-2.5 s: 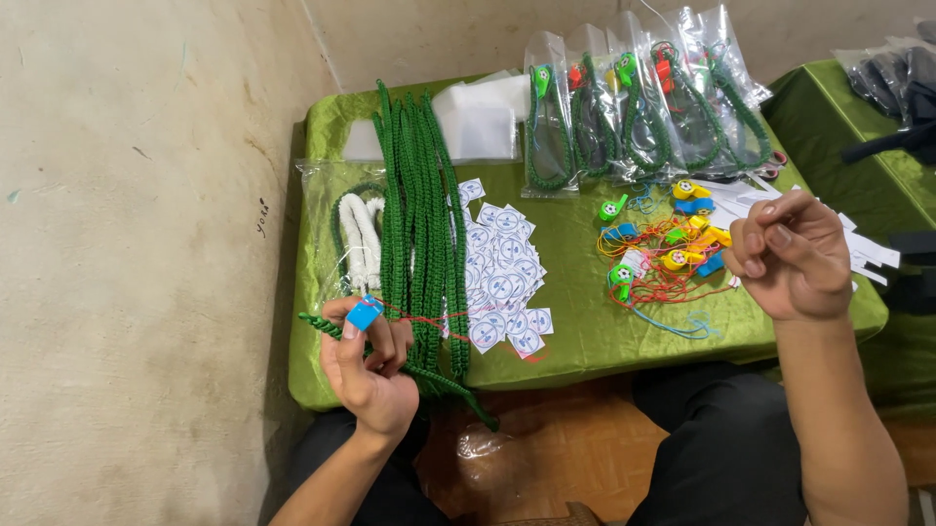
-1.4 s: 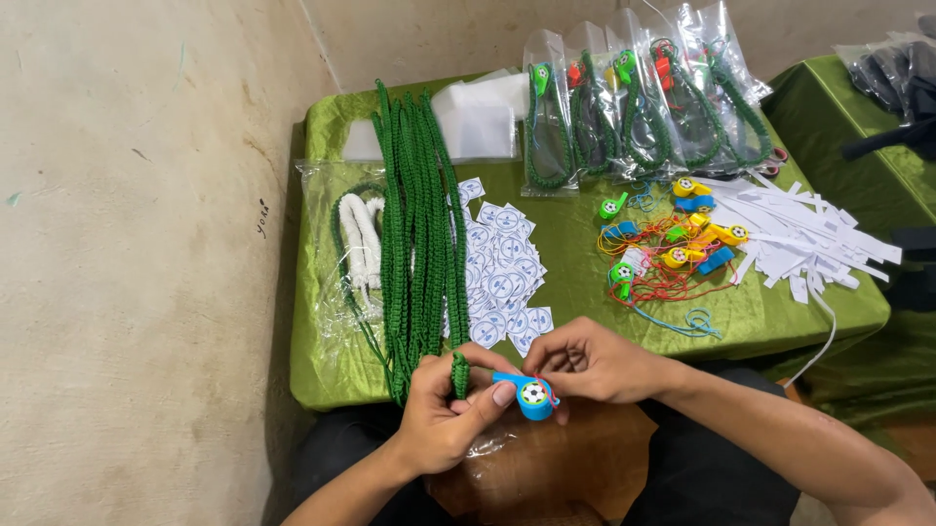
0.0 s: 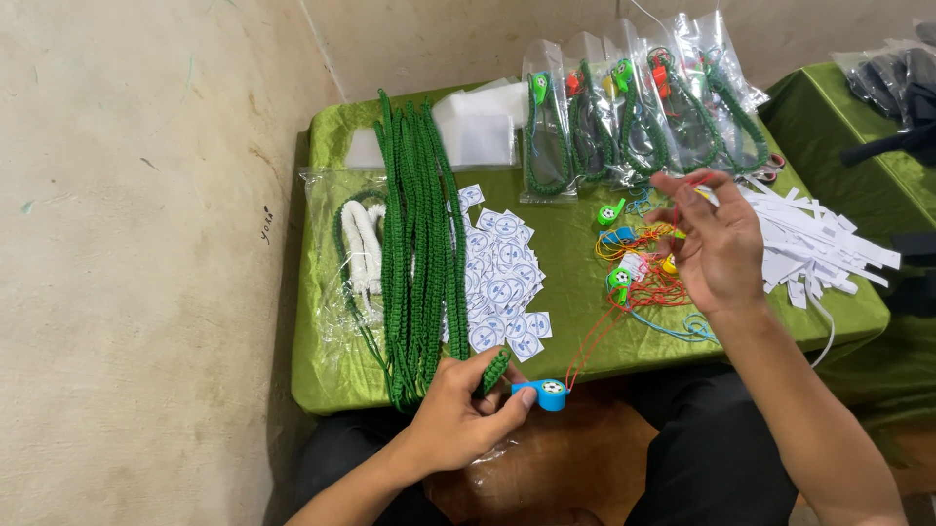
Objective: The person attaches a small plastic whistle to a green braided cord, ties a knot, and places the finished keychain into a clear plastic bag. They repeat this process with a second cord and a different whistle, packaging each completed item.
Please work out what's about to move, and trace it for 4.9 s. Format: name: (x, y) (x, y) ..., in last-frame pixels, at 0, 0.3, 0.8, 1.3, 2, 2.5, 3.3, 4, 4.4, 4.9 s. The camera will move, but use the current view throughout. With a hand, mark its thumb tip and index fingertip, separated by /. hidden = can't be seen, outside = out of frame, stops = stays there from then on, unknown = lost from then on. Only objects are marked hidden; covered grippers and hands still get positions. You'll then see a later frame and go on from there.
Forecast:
blue whistle with red string: (547, 393) (549, 395) (550, 403) (544, 400) (536, 392) (535, 395) (541, 401) (537, 390) (529, 368) (502, 354)
green braided cord: (493, 371) (495, 372) (505, 377) (509, 376) (507, 372) (510, 372) (516, 382) (485, 371) (488, 366) (484, 358)
left hand: (534, 394)/(517, 397) (536, 394)/(520, 394) (537, 401)/(533, 390) (531, 398)/(545, 378) (527, 393)/(509, 394) (527, 392)/(529, 382) (530, 399)/(511, 401) (523, 385)/(521, 386) (532, 386)/(511, 382) (514, 372)/(473, 386)
right hand: (679, 192)/(690, 188) (567, 317)/(558, 306) (536, 360)/(528, 344) (532, 370)/(529, 359) (524, 374)/(528, 347) (533, 358)/(534, 348) (538, 366)/(535, 358) (656, 205)/(651, 199) (671, 194)/(668, 191) (764, 207)/(771, 205)

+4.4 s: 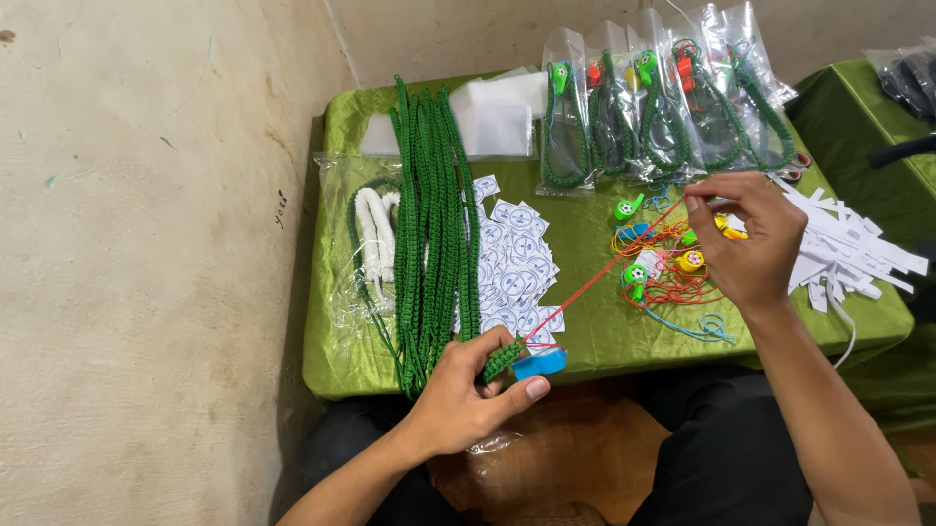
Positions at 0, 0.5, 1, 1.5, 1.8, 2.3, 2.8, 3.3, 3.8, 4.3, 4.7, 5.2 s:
blue whistle with red string: (541, 364) (514, 349) (497, 326) (504, 345) (508, 356) (458, 300) (498, 356) (534, 424) hidden hidden hidden hidden
green braided cord: (500, 361) (495, 353) (470, 344) (480, 364) (462, 367) (458, 393) (477, 354) (513, 391) (524, 409) (513, 384) (508, 371) (511, 384)
left hand: (544, 382)/(522, 377) (526, 368)/(484, 380) (507, 344)/(491, 288) (507, 367)/(531, 374) (484, 374)/(518, 385) (427, 322)/(465, 314) (518, 364)/(521, 367) (544, 405)/(544, 429) (553, 432)/(554, 449) (543, 391)/(540, 400) (536, 374)/(536, 374) (543, 388)/(542, 387)
right hand: (693, 192)/(690, 189) (793, 208)/(799, 206) (781, 202)/(782, 201) (701, 186)/(702, 184) (594, 275)/(579, 276) (551, 442)/(558, 430) (765, 309)/(751, 317) (582, 350)/(563, 336) (553, 406)/(553, 401) (560, 397)/(559, 395) (558, 381)/(545, 374) (549, 377)/(550, 369)

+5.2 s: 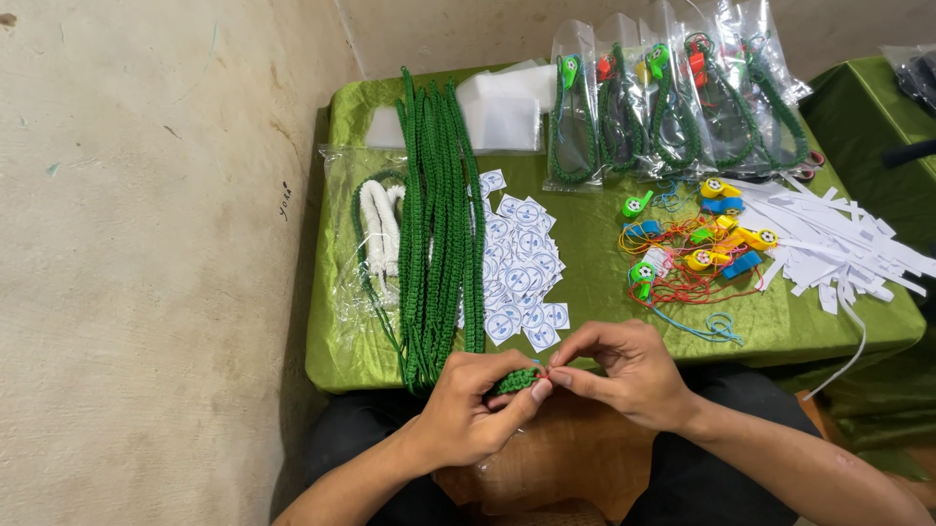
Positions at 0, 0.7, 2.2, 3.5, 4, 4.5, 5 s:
blue whistle with red string: hidden hidden (522, 408) (546, 394) (688, 286) (677, 296) (577, 380)
green braided cord: (516, 381) (532, 381) (532, 386) (530, 379) (551, 303) (488, 291) (410, 285)
left hand: (548, 386)/(548, 385) (561, 391)/(557, 385) (539, 401)/(517, 397) (564, 398)/(554, 389) (496, 334)/(486, 356) (395, 340)/(424, 330) (353, 307)/(377, 266)
right hand: (554, 374)/(555, 367) (563, 382)/(573, 379) (630, 320)/(639, 322) (556, 381)/(545, 361) (708, 267)/(711, 245) (672, 259)/(668, 246) (541, 384)/(538, 381)

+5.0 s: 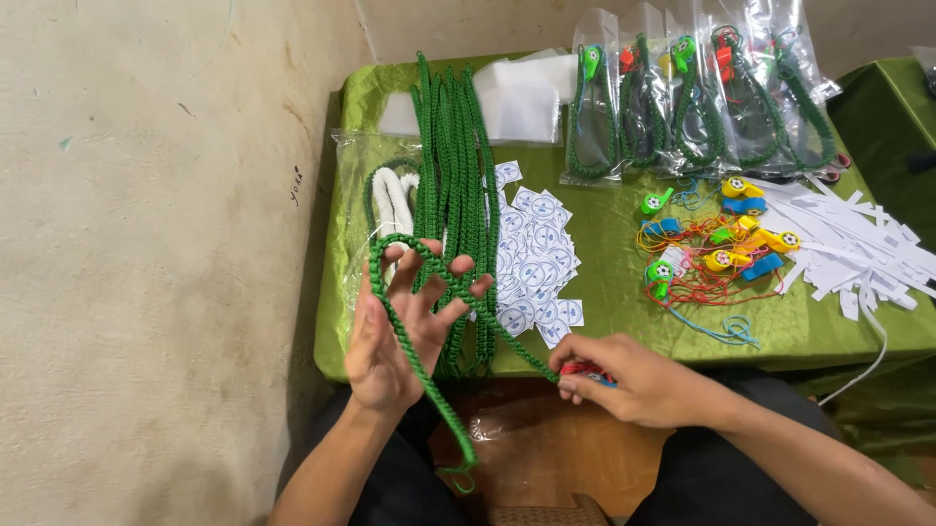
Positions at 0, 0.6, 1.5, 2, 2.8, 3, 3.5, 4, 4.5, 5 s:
blue whistle with red string: (597, 380) (541, 394) (538, 420) (559, 411) (583, 382) (583, 378) (581, 382) (563, 392) (543, 404) (520, 416)
green braided cord: (431, 278) (446, 305) (442, 330) (448, 328) (456, 317) (457, 325) (460, 323) (453, 326) (446, 323) (439, 333)
left hand: (377, 300)/(403, 258) (395, 283)/(410, 235) (382, 297)/(377, 242) (382, 286)/(356, 256) (363, 269)/(360, 253) (364, 270)/(361, 256) (343, 267)/(366, 264) (334, 263)/(359, 261) (403, 279)/(423, 281) (400, 290)/(431, 298)
right hand: (560, 383)/(557, 380) (521, 372)/(516, 371) (509, 427)/(508, 406) (511, 411)/(522, 397) (539, 369)/(517, 326) (539, 365)/(526, 360) (539, 366)/(526, 367) (533, 371)/(529, 377) (523, 392)/(516, 379) (514, 155)/(527, 104)

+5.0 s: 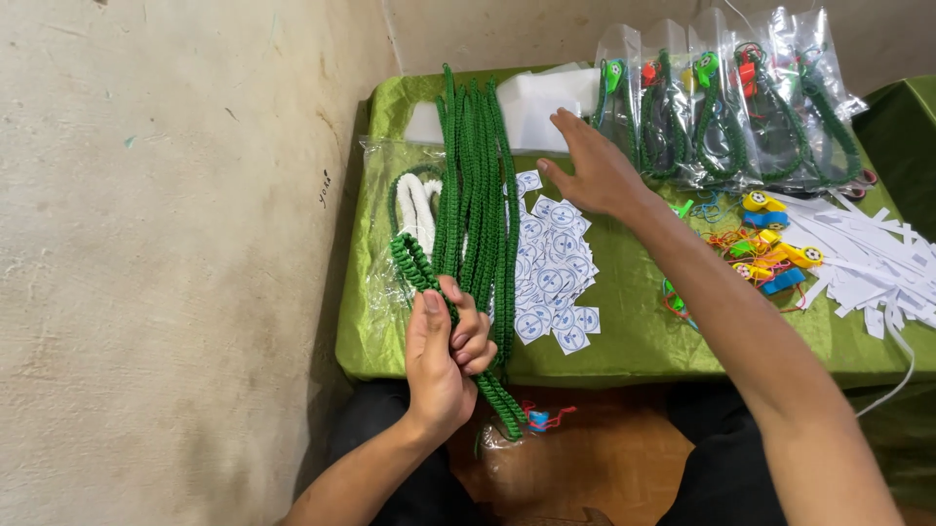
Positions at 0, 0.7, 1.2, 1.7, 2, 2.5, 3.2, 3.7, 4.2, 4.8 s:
blue whistle with red string: (538, 421) (527, 435) (524, 427) (519, 426) (517, 426) (523, 414) hidden hidden (514, 395) (507, 395)
green braided cord: (461, 336) (466, 337) (470, 335) (468, 336) (468, 337) (454, 352) (485, 336) (494, 338) (417, 344) (415, 346)
clear plastic bag: (544, 111) (547, 109) (546, 109) (545, 109) (568, 80) (610, 306) (562, 349) (572, 349) (471, 299) (531, 264)
left hand: (425, 293)/(454, 302) (449, 297)/(473, 308) (453, 304)/(479, 313) (453, 301)/(479, 310) (454, 303)/(479, 311) (491, 350)/(462, 351) (557, 352)/(504, 376) (562, 357)/(502, 369) (468, 309)/(430, 341) (471, 302)/(478, 329)
right hand: (537, 167)/(551, 118) (557, 152)/(552, 168) (556, 154)/(545, 150) (570, 107)/(581, 120) (603, 60)/(591, 41) (590, 262)/(589, 231) (583, 294)/(581, 237) (599, 290)/(603, 241) (566, 373)/(563, 369) (699, 234)/(696, 213)

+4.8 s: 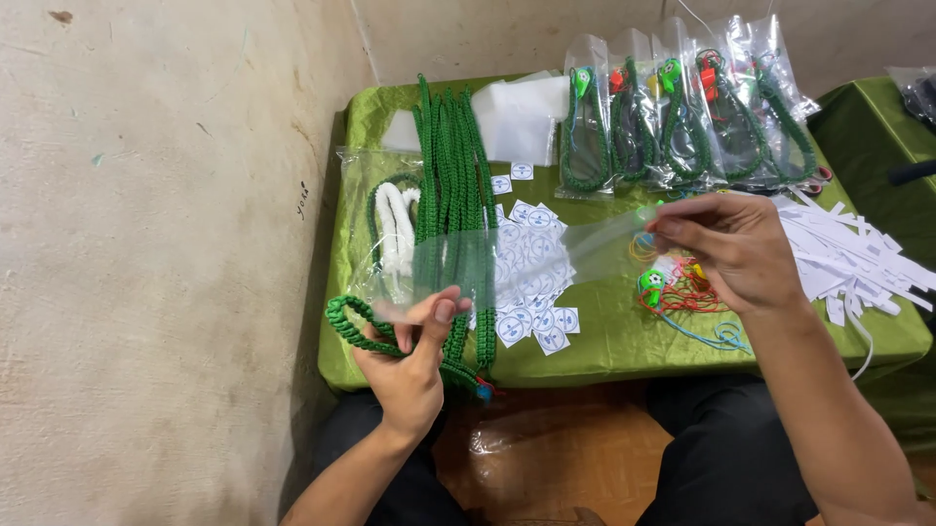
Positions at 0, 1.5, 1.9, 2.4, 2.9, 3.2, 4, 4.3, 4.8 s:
blue whistle with red string: (484, 392) (468, 401) hidden hidden hidden (746, 381) (718, 380) hidden hidden
green braided cord: (392, 348) (424, 332) (519, 361) (542, 371) (645, 342) (807, 361) (739, 300) (614, 343) (596, 356)
clear plastic bag: (505, 263) (680, 272) (583, 411) (570, 412) (555, 407) (533, 408) (517, 416) (543, 402) (542, 404)
left hand: (445, 302)/(454, 329) (476, 320)/(469, 343) (579, 390)/(571, 357) (562, 396)/(545, 405) (561, 403)/(563, 318) (536, 394)/(548, 387) (536, 365)/(541, 369) (542, 378)/(547, 373) (553, 397)/(551, 376)
right hand: (664, 230)/(661, 210) (793, 213)/(792, 196) (579, 368)/(551, 340) (540, 393)/(527, 358) (671, 341)/(636, 329) (931, 294)/(930, 329) (754, 287)/(708, 245) (608, 355)/(577, 333) (568, 381)/(555, 354)

